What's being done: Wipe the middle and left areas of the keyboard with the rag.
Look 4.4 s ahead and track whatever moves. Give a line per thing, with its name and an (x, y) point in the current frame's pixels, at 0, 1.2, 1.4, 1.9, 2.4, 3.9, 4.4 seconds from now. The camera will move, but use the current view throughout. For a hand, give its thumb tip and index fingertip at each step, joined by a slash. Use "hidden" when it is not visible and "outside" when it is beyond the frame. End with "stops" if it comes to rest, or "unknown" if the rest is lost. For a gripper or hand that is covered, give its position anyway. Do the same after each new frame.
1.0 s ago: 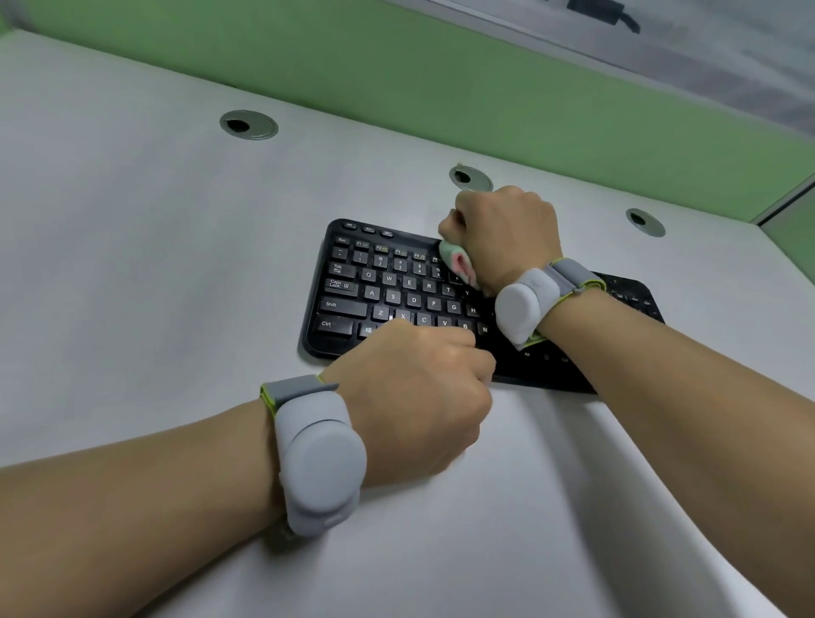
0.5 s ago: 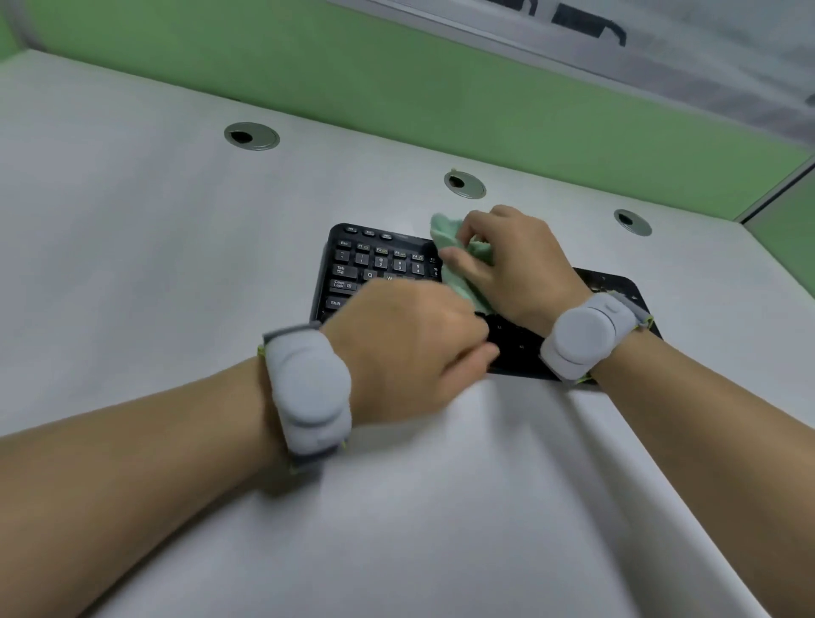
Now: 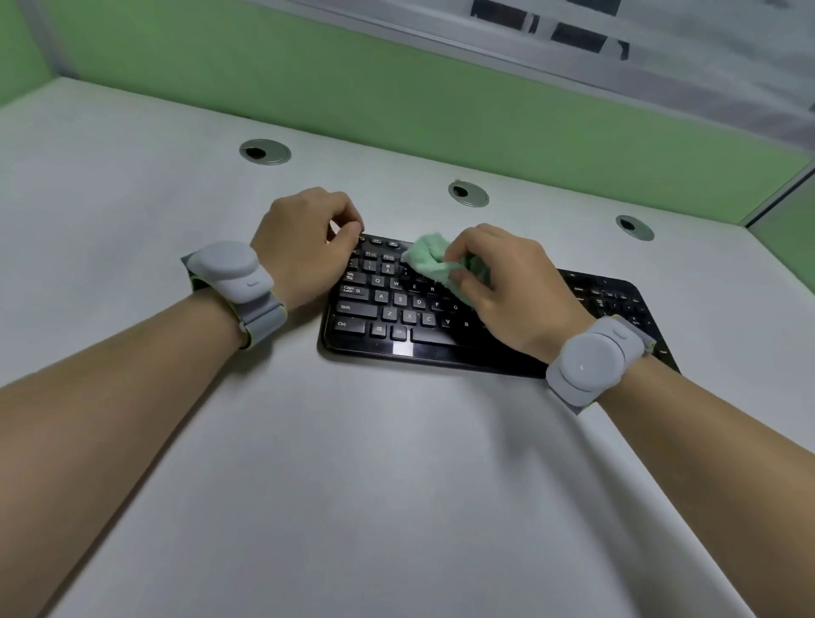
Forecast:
green and pink rag: (439, 260) (463, 272) (444, 269) (359, 291) (444, 291) (524, 284) (439, 308)
left hand: (354, 223)/(360, 232) (348, 224)/(361, 227) (346, 224)/(360, 226) (346, 226)/(359, 229) (375, 230)/(386, 227) (418, 291)/(416, 256) (406, 275)/(411, 257)
right hand: (459, 272)/(451, 266) (495, 297)/(466, 285) (472, 294)/(445, 281) (406, 325)/(362, 311) (485, 324)/(446, 301) (554, 320)/(520, 296) (485, 355)/(437, 330)

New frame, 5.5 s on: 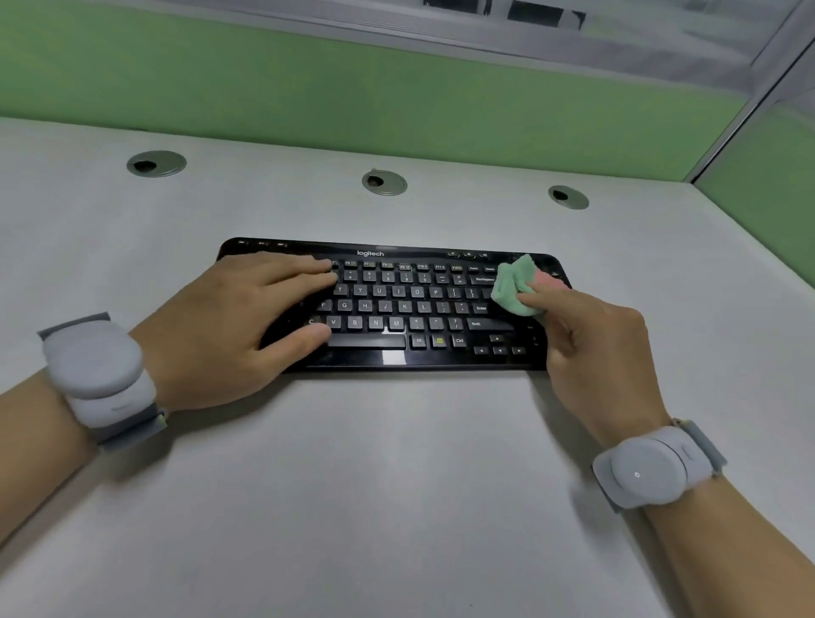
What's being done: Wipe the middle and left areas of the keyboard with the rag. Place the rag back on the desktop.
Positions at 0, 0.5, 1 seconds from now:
green and pink rag: (523, 285) (640, 286) (623, 304)
left hand: (322, 326)/(333, 281) (386, 372)/(388, 329) (452, 420)/(449, 383)
right hand: (559, 328)/(523, 298) (667, 269)/(640, 264) (649, 283)/(642, 284)

